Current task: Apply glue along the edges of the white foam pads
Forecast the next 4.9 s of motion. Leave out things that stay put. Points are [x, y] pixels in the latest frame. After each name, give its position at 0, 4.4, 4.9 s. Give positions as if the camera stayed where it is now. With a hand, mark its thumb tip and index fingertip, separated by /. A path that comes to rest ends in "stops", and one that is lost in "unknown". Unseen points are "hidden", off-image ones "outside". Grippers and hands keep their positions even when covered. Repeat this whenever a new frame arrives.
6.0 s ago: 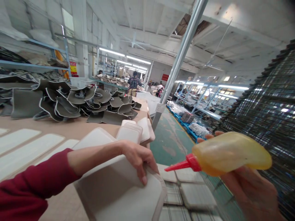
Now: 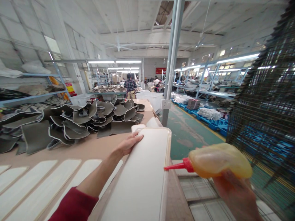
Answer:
white foam pad: [143, 177] [146, 154] [132, 163]
left hand: [146, 137]/[144, 136] [113, 160]/[117, 154] [132, 147]/[135, 130]

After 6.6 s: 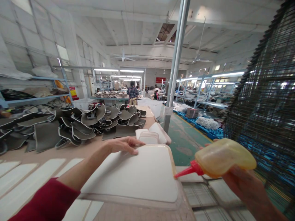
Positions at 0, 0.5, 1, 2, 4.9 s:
yellow glue bottle with red nozzle: [221, 158] [224, 164] [226, 170] [208, 169] [185, 187]
white foam pad: [136, 175] [131, 173] [129, 172] [135, 175] [131, 161]
left hand: [140, 155]/[149, 148] [136, 154]/[146, 147] [134, 151]/[141, 143] [137, 153]/[141, 144] [130, 139]/[129, 137]

